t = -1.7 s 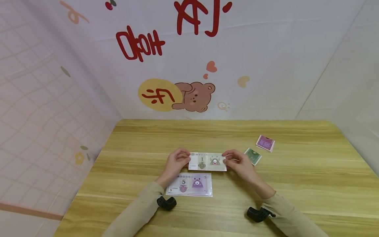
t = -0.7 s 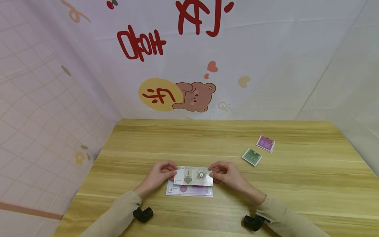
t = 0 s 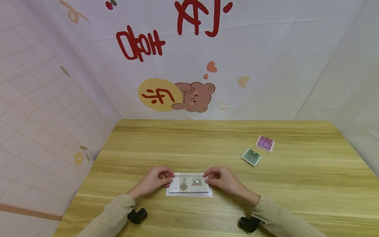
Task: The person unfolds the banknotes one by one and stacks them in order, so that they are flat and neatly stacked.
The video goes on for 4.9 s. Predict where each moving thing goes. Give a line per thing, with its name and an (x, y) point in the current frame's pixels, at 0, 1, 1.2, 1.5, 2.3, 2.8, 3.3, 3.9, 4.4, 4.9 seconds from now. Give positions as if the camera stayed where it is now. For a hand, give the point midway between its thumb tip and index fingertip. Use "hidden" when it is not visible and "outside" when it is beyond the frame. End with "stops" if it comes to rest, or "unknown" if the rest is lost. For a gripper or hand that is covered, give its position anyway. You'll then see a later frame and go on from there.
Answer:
left hand: (174, 181) (180, 173) (186, 171) (192, 169) (218, 167) (241, 175) (259, 167) (264, 144) stops
right hand: (205, 181) (209, 175) (213, 172) (222, 167) (250, 154) (269, 147) (274, 145) (274, 145) (274, 146) (271, 147)

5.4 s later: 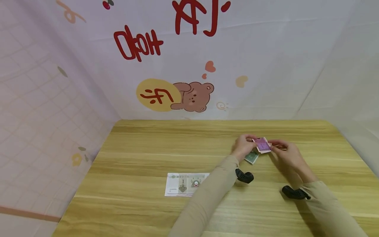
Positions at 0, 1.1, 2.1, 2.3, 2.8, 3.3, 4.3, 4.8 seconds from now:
magenta banknote: (262, 145) (251, 146) (243, 150) (241, 149) (236, 148) (228, 152) (209, 164) (198, 172)
left hand: (259, 142) (253, 147) (237, 143) (233, 142) (222, 142) (214, 146) (194, 159) (184, 169)
right hand: (272, 145) (259, 144) (253, 147) (254, 148) (253, 147) (245, 150) (225, 162) (214, 170)

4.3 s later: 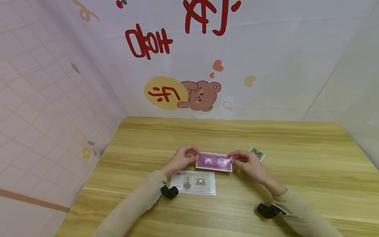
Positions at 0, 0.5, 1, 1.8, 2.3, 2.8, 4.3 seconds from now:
magenta banknote: (214, 162) (205, 170) (197, 179) (195, 183) (195, 184) (189, 181) (189, 181)
left hand: (200, 157) (190, 166) (180, 174) (179, 178) (181, 174) (195, 167) (223, 159)
right hand: (231, 161) (220, 168) (211, 177) (209, 180) (210, 179) (221, 173) (262, 156)

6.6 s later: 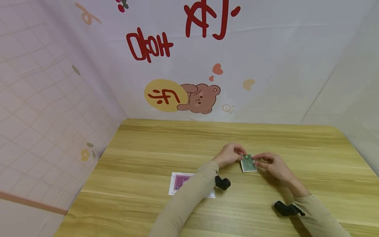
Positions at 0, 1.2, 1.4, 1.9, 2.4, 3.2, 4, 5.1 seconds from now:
dark green banknote: (248, 163) (241, 155) (239, 156) (239, 156) (236, 156) (230, 155) (219, 159) (199, 174)
left hand: (246, 158) (240, 155) (241, 156) (238, 153) (231, 150) (217, 151) (205, 155) (184, 171)
right hand: (255, 161) (247, 154) (246, 153) (245, 151) (245, 153) (244, 156) (234, 158) (213, 172)

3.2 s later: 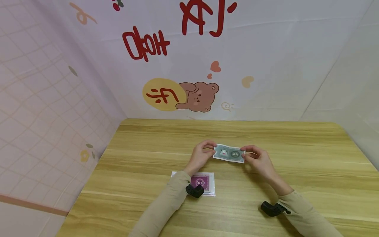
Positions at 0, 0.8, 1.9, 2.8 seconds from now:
dark green banknote: (229, 153) (218, 157) (198, 173) (193, 181)
left hand: (216, 149) (204, 154) (184, 170) (179, 180)
right hand: (243, 154) (234, 156) (212, 171) (208, 180)

